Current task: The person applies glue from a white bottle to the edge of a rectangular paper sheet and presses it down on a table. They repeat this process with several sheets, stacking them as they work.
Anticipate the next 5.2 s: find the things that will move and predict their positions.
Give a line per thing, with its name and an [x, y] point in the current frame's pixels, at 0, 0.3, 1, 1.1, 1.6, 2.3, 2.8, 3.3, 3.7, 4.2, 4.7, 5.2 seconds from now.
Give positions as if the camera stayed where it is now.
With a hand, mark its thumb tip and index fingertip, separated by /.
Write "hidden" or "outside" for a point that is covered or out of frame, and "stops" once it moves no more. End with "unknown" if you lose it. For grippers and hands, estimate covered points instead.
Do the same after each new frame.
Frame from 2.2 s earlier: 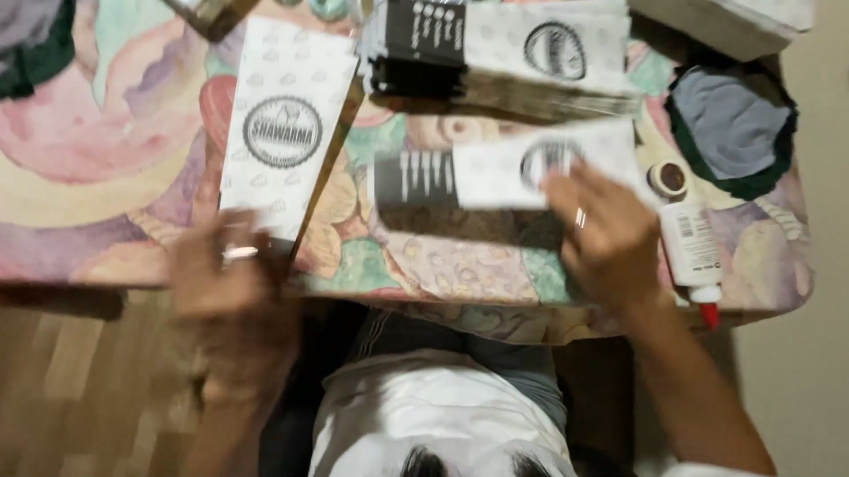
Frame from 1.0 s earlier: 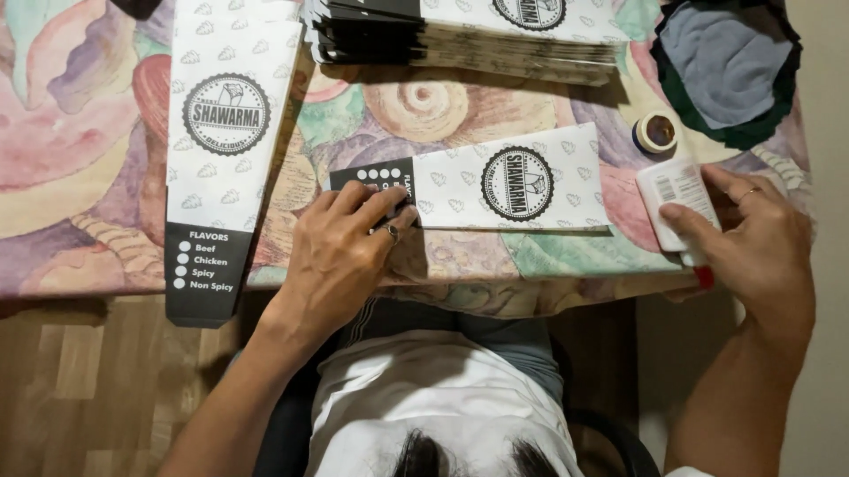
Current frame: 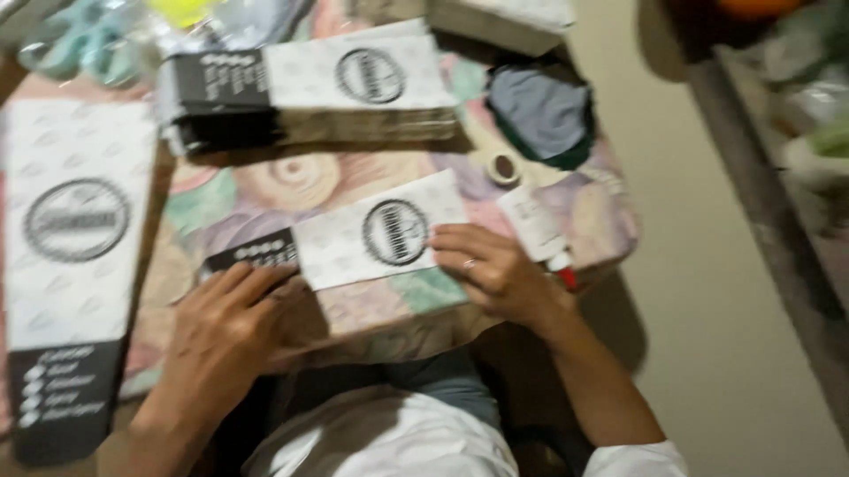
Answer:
white glue bottle with red tip: [536, 231] [536, 231] [536, 231] [536, 231] [536, 232] [537, 234] [585, 208] [519, 236] [552, 237] [383, 267] [261, 293] [364, 326]
shawarma paper wrapper: [345, 241] [345, 236] [366, 239] [375, 241] [359, 242] [363, 240] [366, 236] [368, 232] [365, 231] [364, 211] [372, 208] [361, 240]
left hand: [309, 326]/[294, 287] [315, 335]/[307, 278] [309, 276]/[292, 244] [358, 255]/[350, 219] [258, 298]/[222, 243] [312, 313]/[318, 269] [326, 334]/[299, 280] [291, 257]/[282, 262] [282, 232]/[266, 246] [281, 221]/[273, 231] [260, 225]/[275, 230] [310, 323]/[314, 291]
right hand: [447, 269]/[433, 259] [436, 262]/[437, 255] [432, 267]/[417, 191] [438, 269]/[418, 189] [435, 267]/[421, 184] [536, 237]/[554, 196] [589, 222]/[614, 193] [527, 243]/[567, 213] [555, 239]/[594, 221] [410, 267]/[445, 244] [323, 285]/[354, 248] [406, 321]/[398, 271]

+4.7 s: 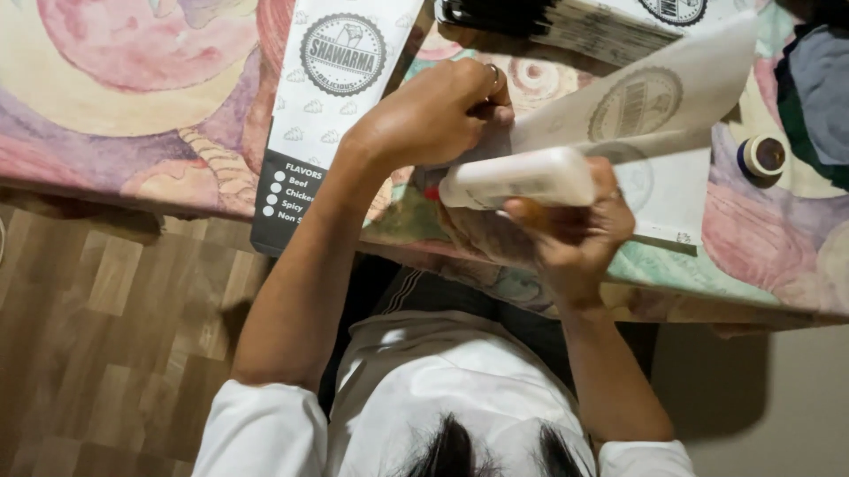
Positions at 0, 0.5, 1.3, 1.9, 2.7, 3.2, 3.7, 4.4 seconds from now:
white glue bottle with red tip: [515, 182] [599, 260] [837, 229] [837, 229] [837, 229] [837, 229] outside outside
shawarma paper wrapper: [590, 143] [564, 172] [539, 203] [315, 82] stops
shawarma paper wrapper: [637, 8] [637, 8] [637, 8] [599, 131] [584, 168] stops
left hand: [480, 117]/[490, 128] [493, 233]/[503, 205] [435, 223]/[436, 207] [406, 163]/[401, 144] [482, 210]/[494, 188] [484, 199]/[504, 183] [497, 213]/[487, 189] [515, 207]/[482, 198]
right hand: [521, 202]/[568, 176] [593, 273]/[590, 219] [783, 135]/[807, 101] [683, 196]/[645, 157] [663, 234]/[661, 227] [789, 247]/[831, 212] [833, 299]/outside [737, 294]/outside

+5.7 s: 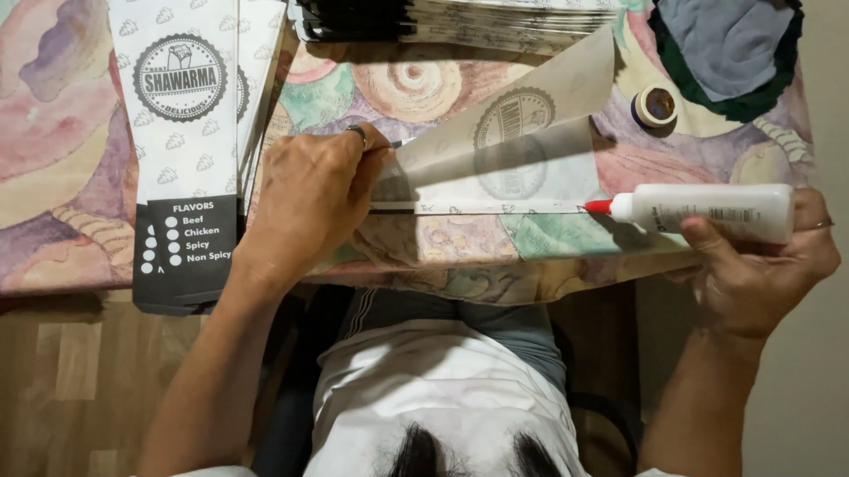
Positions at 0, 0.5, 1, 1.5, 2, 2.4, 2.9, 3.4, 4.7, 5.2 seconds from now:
white glue bottle with red tip: [703, 212] [517, 205] [444, 190] [574, 264] [685, 185] [695, 179] [695, 179] [679, 172] [691, 191] [693, 182]
shawarma paper wrapper: [478, 152] [479, 138] [479, 154] [462, 163] [461, 196] [226, 86] [197, 131] stops
shawarma paper wrapper: outside outside outside outside outside outside [433, 172] [447, 172] [465, 165] [467, 156]
left hand: [380, 157]/[360, 172] [379, 139]/[347, 159] [382, 153]/[379, 144] [386, 243]/[379, 229] [388, 271]/[387, 254] [172, 206]/[131, 193] [354, 226]/[364, 197] [397, 236]/[407, 216] [387, 187]/[377, 188] [378, 169]/[365, 176]
right hand: [681, 211]/[755, 220] [511, 213]/[552, 202] [447, 213]/[482, 176] [601, 264]/[609, 264] [673, 159]/[715, 145] [515, 30]/outside [501, 210]/[487, 182] [644, 176]/[654, 151] [672, 218]/[765, 199] [680, 189]/[784, 169]

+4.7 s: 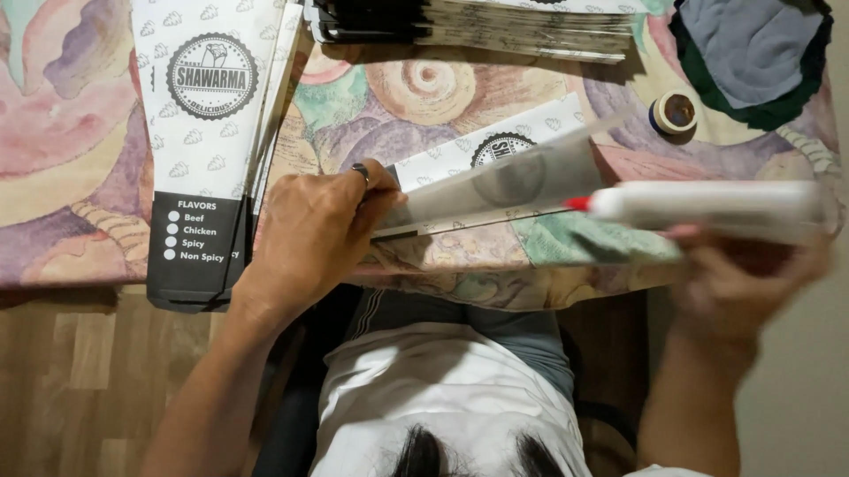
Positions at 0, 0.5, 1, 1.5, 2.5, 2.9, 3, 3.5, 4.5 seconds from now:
white glue bottle with red tip: [703, 205] [705, 198] [576, 209] [412, 217] [619, 250] [692, 186] [692, 188] [692, 188] [775, 200]
shawarma paper wrapper: [471, 176] [473, 167] [470, 151] [465, 149] [459, 182] [472, 224] [441, 203] [201, 148] [201, 148]
shawarma paper wrapper: outside outside outside outside outside outside outside [481, 61] [476, 171]
left hand: [393, 195]/[382, 196] [384, 177]/[372, 184] [378, 163]/[363, 176] [380, 157]/[364, 178] [383, 282]/[324, 219] [406, 265]/[419, 232] [347, 239]/[339, 201] [198, 191]/[192, 184] [416, 208]/[423, 198]
right hand: [683, 233]/[780, 217] [691, 204]/[800, 187] [568, 234]/[667, 210] [426, 236]/[476, 196] [637, 241]/[620, 193] [686, 163]/[724, 117] [662, 114]/[688, 73] [567, 89]/[524, 74] [764, 210]/[813, 186]

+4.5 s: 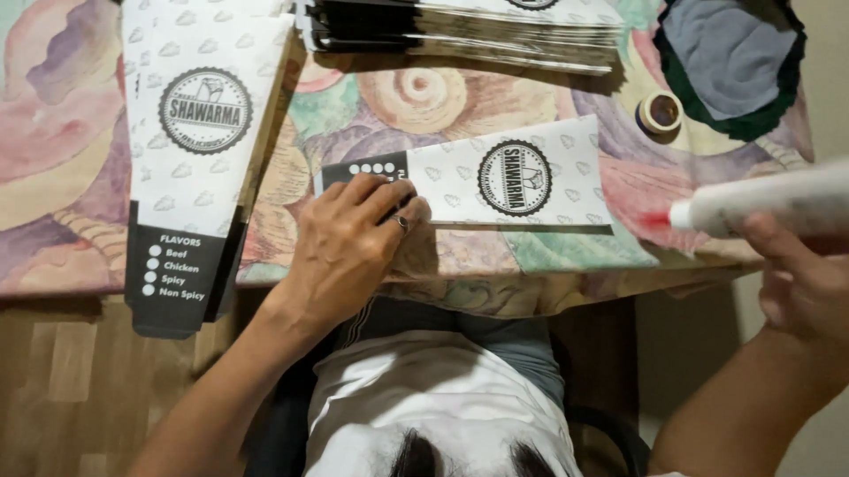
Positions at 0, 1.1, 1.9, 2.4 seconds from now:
white glue bottle with red tip: [756, 205] [627, 216] [427, 237] [610, 272]
shawarma paper wrapper: [467, 178] [472, 166] [458, 182] [451, 183]
left hand: [407, 214]/[415, 204] [390, 159]/[379, 171] [389, 184]/[376, 193] [401, 280]/[400, 202]
right hand: [746, 215]/[792, 192] [612, 237]/[712, 208] [441, 258]/[458, 178] [625, 275]/[621, 232]

